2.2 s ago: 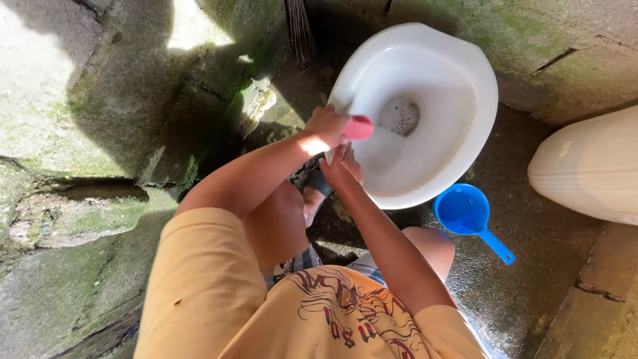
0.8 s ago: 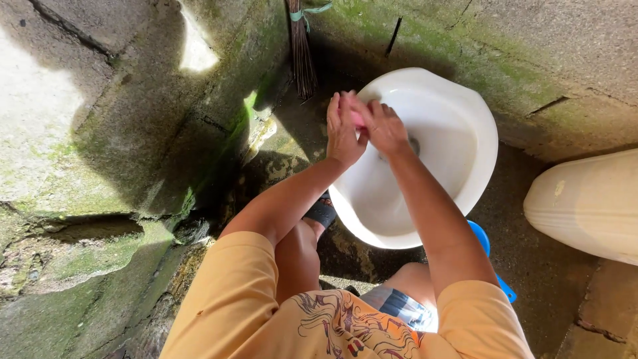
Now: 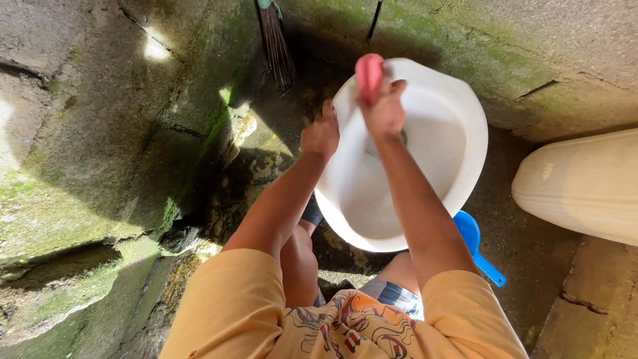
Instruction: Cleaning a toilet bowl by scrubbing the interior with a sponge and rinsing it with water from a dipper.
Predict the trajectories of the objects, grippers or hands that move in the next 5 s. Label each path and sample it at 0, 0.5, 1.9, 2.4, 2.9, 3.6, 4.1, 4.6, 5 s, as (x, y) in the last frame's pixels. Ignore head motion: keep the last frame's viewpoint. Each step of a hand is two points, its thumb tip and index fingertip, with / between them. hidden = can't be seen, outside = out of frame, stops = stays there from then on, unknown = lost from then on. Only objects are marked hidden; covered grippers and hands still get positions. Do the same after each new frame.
pink scrub brush: (370, 78) (412, 64) (356, 123) (370, 99) (351, 141) (350, 203) (351, 213) (369, 227) (367, 229)
left hand: (334, 115)/(328, 101) (334, 116)/(327, 101) (336, 115)/(327, 103) (334, 116)/(327, 103) (332, 123)/(328, 96) (332, 150)/(318, 117) (331, 162)/(319, 130) (382, 229)/(378, 196) (353, 208)/(346, 206)
right hand: (353, 92)/(387, 68) (397, 79)/(433, 59) (344, 134)/(357, 114) (356, 111)/(379, 93) (340, 148)/(354, 135) (345, 218)/(350, 191) (346, 215)/(343, 207) (373, 242)/(375, 214) (407, 221)/(411, 206)

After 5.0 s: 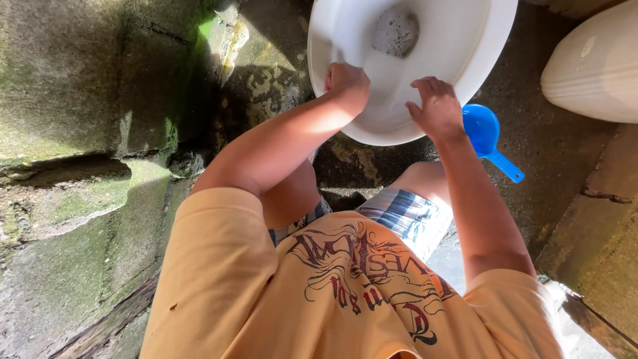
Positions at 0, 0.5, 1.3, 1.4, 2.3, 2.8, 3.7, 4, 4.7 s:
pink scrub brush: (364, 114) (363, 120) (389, 99) (389, 99) (425, 74) (437, 67) (453, 47) (464, 11) (457, 18)
left hand: (349, 96)/(341, 95) (366, 117)/(363, 115) (393, 112)/(397, 86) (394, 111)/(397, 86) (417, 96)/(428, 54) (424, 89)/(441, 50) (458, 67)/(457, 32) (473, 15)/outside (454, 24)/(457, 3)
right hand: (409, 104)/(413, 84) (415, 96)/(412, 105) (407, 111)/(407, 112) (408, 110)/(408, 112) (411, 106)/(416, 112) (444, 92)/(453, 61) (479, 50)/(505, 14) stops

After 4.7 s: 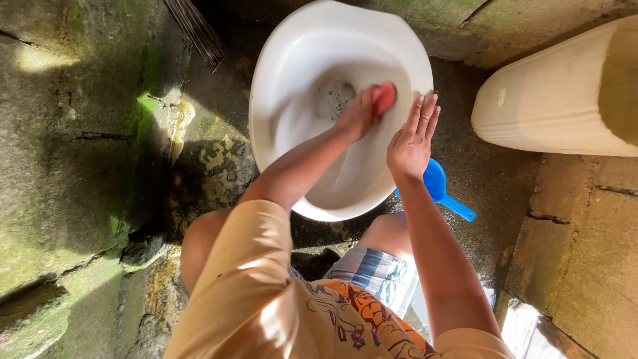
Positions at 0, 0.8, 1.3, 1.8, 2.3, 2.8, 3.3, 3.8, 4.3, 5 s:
pink scrub brush: (382, 99) (379, 94) (388, 118) (391, 113) (399, 61) (416, 86) (414, 70) (432, 73) (400, 41) (389, 28)
left hand: (380, 105)/(379, 85) (377, 112)/(370, 82) (390, 128)/(392, 103) (388, 123)/(392, 98) (387, 88)/(384, 56) (401, 113)/(403, 75) (400, 102)/(404, 63) (423, 98)/(425, 63) (397, 77)/(388, 42) (393, 53)/(373, 25)
right hand: (406, 129)/(421, 99) (406, 129)/(420, 100) (405, 130)/(421, 101) (401, 129)/(425, 100) (395, 133)/(432, 103) (396, 126)/(432, 102) (394, 132)/(432, 102) (395, 130)/(429, 102) (394, 133)/(423, 98) (389, 89)/(401, 45)

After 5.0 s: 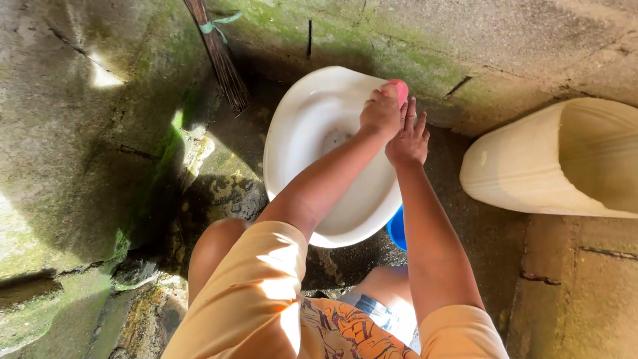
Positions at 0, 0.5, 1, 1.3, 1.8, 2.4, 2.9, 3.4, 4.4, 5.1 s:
pink scrub brush: (397, 93) (387, 83) (353, 79) (362, 80) (314, 78) (298, 87) (312, 73) (372, 75) (424, 173) (419, 183)
left hand: (400, 111)/(384, 89) (385, 101)/(374, 81) (356, 100)/(338, 82) (362, 95)/(350, 81) (321, 93)/(301, 82) (301, 108)/(284, 88) (319, 92)/(298, 76) (370, 97)/(361, 69) (407, 190)/(423, 163) (414, 185)/(420, 174)
right hand: (395, 139)/(406, 105) (396, 137)/(407, 103) (395, 139)/(400, 104) (393, 141)/(397, 107) (364, 128)/(371, 86) (334, 126)/(328, 78) (372, 130)/(370, 89) (394, 165)/(416, 133) (399, 183)/(425, 172) (407, 220)/(406, 217)

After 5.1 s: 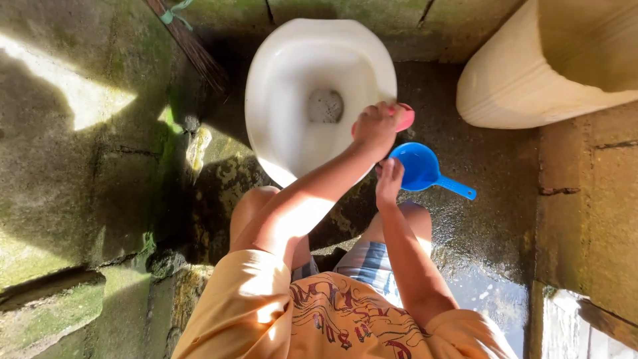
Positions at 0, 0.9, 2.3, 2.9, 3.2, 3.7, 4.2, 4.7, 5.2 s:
pink scrub brush: (395, 119) (425, 138) (361, 111) (352, 95) (330, 74) (300, 36) (294, 46) (314, 103) (374, 121)
blue plastic water dipper: (417, 168) (426, 173) (392, 61) (381, 47) (364, 25) outside (334, 12) (349, 69) (417, 91)
left hand: (390, 122)/(393, 109) (409, 131)/(422, 123) (363, 76)/(356, 87) (354, 65)/(358, 72) (333, 44)/(332, 61) (307, 12)/(311, 23) (298, 13)/(296, 22) (320, 74)/(323, 76) (380, 98)/(384, 84)
right hand: (393, 160)/(395, 158) (399, 178)/(397, 182) (379, 119)/(384, 95) (373, 117)/(381, 95) (352, 77)/(375, 54) (307, 43)/(314, 16) (259, 85)/(256, 65) (297, 189)/(297, 166) (357, 134)/(362, 109)

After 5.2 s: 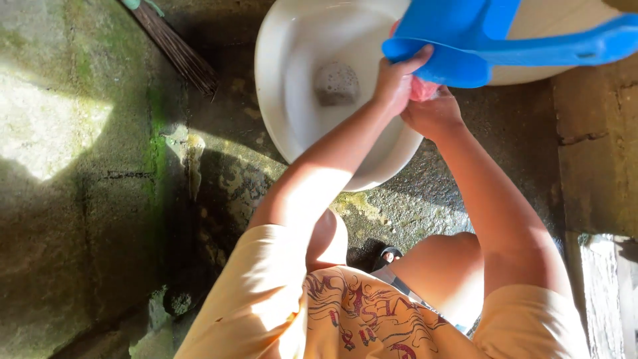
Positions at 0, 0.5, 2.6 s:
pink scrub brush: (420, 85) (408, 42) outside
blue plastic water dipper: (457, 42) (444, 8) outside
left hand: (432, 53)/(424, 37) (419, 27)/(416, 22) outside
right hand: (396, 105)/(398, 74) (401, 96)/(405, 90) unknown

